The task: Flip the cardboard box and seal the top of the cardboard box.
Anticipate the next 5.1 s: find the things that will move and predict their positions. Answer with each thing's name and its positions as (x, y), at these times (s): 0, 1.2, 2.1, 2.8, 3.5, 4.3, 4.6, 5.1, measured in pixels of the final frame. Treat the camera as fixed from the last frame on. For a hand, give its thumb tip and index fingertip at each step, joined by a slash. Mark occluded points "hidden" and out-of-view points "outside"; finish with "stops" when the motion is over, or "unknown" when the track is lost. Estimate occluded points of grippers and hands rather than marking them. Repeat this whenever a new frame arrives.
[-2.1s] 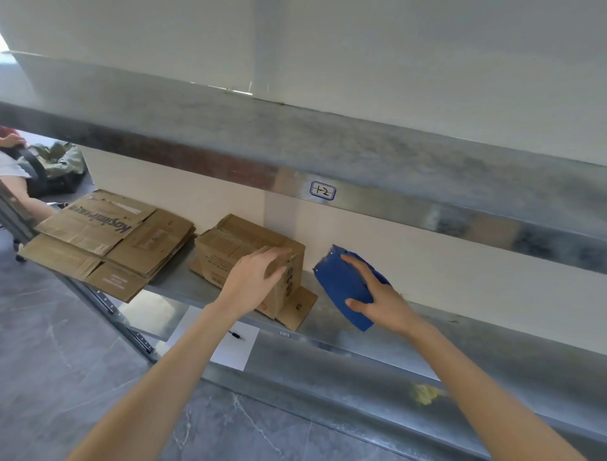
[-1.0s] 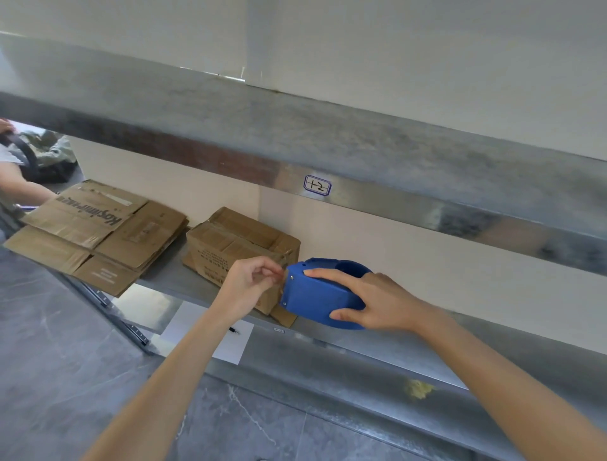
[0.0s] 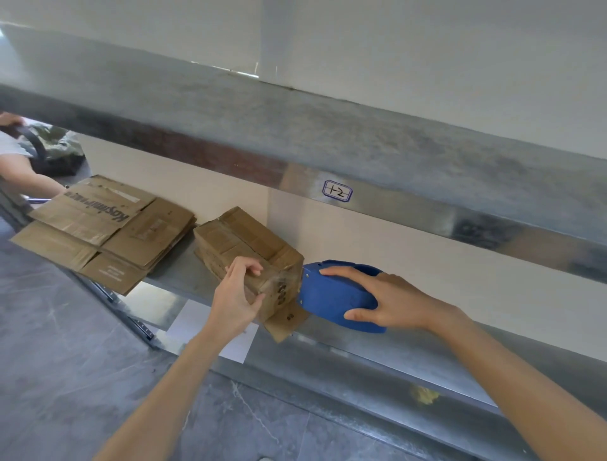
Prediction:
small brown cardboard box: (250, 262) (239, 269) (236, 264) (234, 261) (233, 260) (230, 266) stops
blue tape dispenser: (342, 296) (316, 295) (313, 287) (309, 283) (310, 282) (295, 290) (291, 289) (342, 275)
left hand: (263, 297)/(261, 270) (237, 298)/(236, 289) (246, 296)/(242, 276) (245, 293)/(238, 280) (236, 279)/(240, 279) (249, 308)/(246, 283) (240, 310)/(239, 285) (240, 309)/(237, 285)
right hand: (343, 311)/(322, 268) (321, 304)/(290, 271) (319, 299)/(290, 265) (316, 296)/(288, 262) (316, 296)/(289, 261) (303, 304)/(271, 270) (296, 298)/(267, 266) (344, 279)/(320, 247)

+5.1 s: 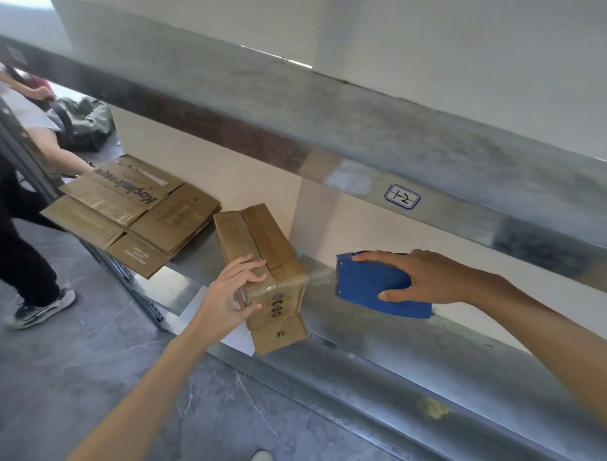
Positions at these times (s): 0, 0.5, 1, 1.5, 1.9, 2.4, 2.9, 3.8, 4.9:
blue tape dispenser: (382, 284) (358, 284) (342, 285) (349, 297) (367, 298) (364, 297) (373, 296) stops
left hand: (265, 305)/(264, 281) (265, 308)/(266, 281) (266, 306)/(267, 281) (267, 306)/(268, 281) (267, 307)/(267, 282) (267, 306)/(267, 281) (270, 307)/(268, 278) (273, 289)/(268, 277) (242, 289)/(259, 274)
right hand: (379, 287)/(357, 251) (336, 282)/(323, 244) (320, 283)/(312, 246) (341, 300)/(349, 265) (353, 303)/(365, 269) (358, 301)/(367, 279) (305, 287)/(294, 259) (278, 284)/(288, 268) (310, 271)/(290, 260)

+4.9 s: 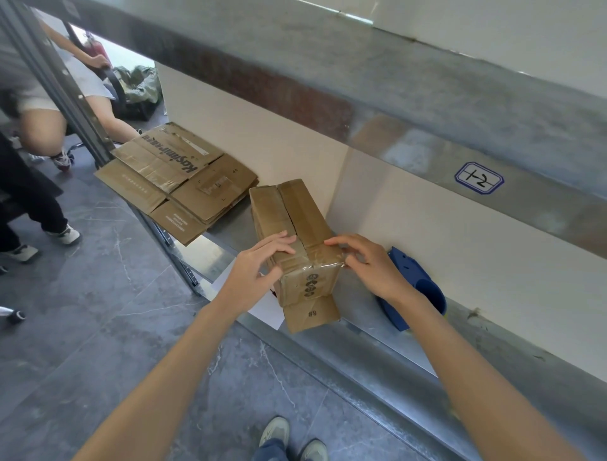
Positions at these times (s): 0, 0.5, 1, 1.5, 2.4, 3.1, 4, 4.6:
small brown cardboard box: (296, 242) (295, 242) (295, 243) (297, 242) (294, 241) (292, 242) (280, 237) (266, 237)
left hand: (274, 265)/(292, 253) (289, 261)/(294, 252) (285, 252)/(295, 251) (301, 284)/(298, 251) (323, 285)/(311, 249) (279, 214)/(272, 184) (263, 221)/(276, 182) (219, 231)/(238, 195)
right hand: (345, 254)/(325, 241) (332, 248)/(324, 242) (342, 239)/(330, 229) (333, 277)/(330, 233) (331, 233)/(344, 220) (335, 232)/(344, 213) (301, 245)/(353, 216) (301, 251)/(337, 226)

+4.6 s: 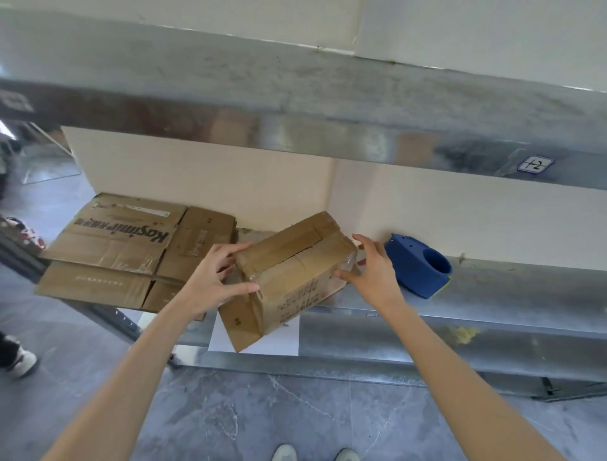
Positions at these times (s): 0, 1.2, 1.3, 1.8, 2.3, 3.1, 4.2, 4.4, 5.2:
small brown cardboard box: (294, 273) (351, 268) (356, 266) (370, 265) (363, 270) stops
blue tape dispenser: (418, 266) (418, 266) (418, 266) (415, 267) (409, 264) (408, 264) (412, 277) stops
left hand: (257, 289)/(253, 245) (368, 291)/(341, 272) (375, 288)/(352, 272) (380, 296)/(350, 264) (368, 312)/(335, 284) (355, 322)/(348, 299) (356, 324)/(352, 305) (357, 323)/(352, 302) (348, 319)/(346, 298)
right hand: (333, 271)/(353, 235) (373, 281)/(356, 245) (378, 280)/(361, 245) (404, 253)/(396, 234) (415, 274)/(407, 236) (412, 275)/(405, 235) (425, 296)/(423, 257) (424, 296)/(421, 258) (430, 291)/(409, 249)

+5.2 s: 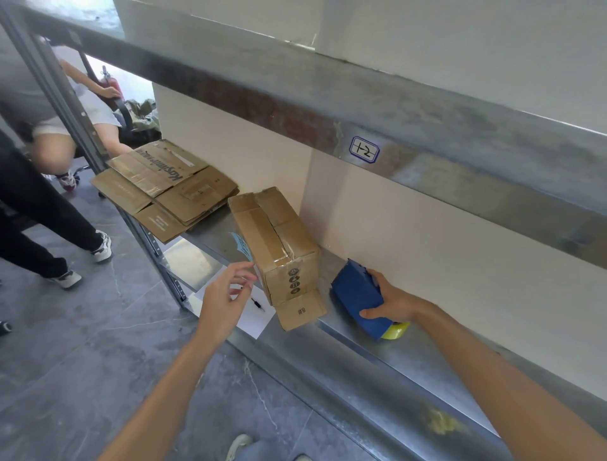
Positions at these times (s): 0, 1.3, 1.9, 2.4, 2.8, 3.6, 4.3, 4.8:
small brown cardboard box: (276, 247) (276, 247) (276, 247) (276, 247) (276, 247) (276, 247) (268, 236) (265, 234)
blue tape dispenser: (366, 298) (334, 271) (317, 278) (338, 276) (338, 287) (325, 282) (329, 274) (323, 274)
left hand: (247, 284)/(253, 265) (294, 252)/(307, 247) (269, 258)/(279, 245) (245, 264)/(245, 249) (245, 280)/(257, 260) (264, 273)/(268, 250) (274, 265)/(269, 258) (271, 258)/(271, 255)
right hand: (361, 314)/(368, 270) (349, 299)/(330, 244) (321, 290)/(306, 244) (336, 285)/(319, 243) (337, 297)/(314, 252) (325, 292)/(303, 261) (329, 283)/(312, 253) (322, 287)/(306, 253)

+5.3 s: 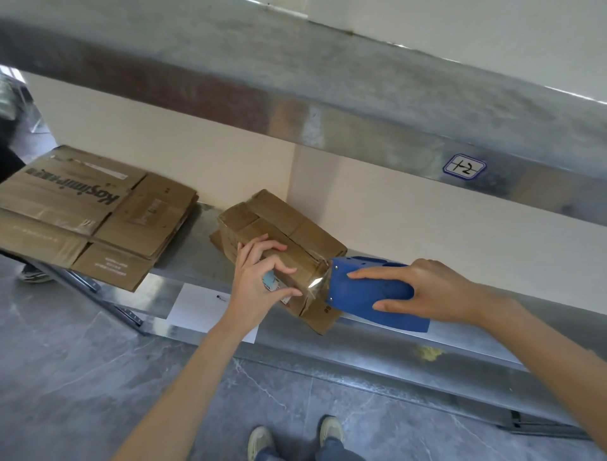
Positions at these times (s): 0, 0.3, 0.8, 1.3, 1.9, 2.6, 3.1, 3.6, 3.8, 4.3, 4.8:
small brown cardboard box: (280, 253) (282, 253) (293, 257) (299, 267) (308, 264) stops
blue tape dispenser: (377, 293) (379, 291) (382, 284) (376, 290) (417, 259) (405, 254) (372, 258) (375, 265) (378, 270) (381, 273) (379, 275)
left hand: (302, 290)/(291, 276) (289, 287)/(289, 276) (319, 295)/(304, 268) (299, 308)/(287, 275) (301, 304)/(290, 269) stops
right hand: (374, 302)/(352, 274) (376, 300)/(354, 271) (375, 295)/(348, 270) (371, 300)/(341, 282) (414, 263)/(387, 253) (388, 259)/(366, 234) (351, 265)/(333, 239) (362, 270)/(355, 248) (369, 278)/(361, 252) (371, 283)/(375, 252) (374, 276)/(376, 249)

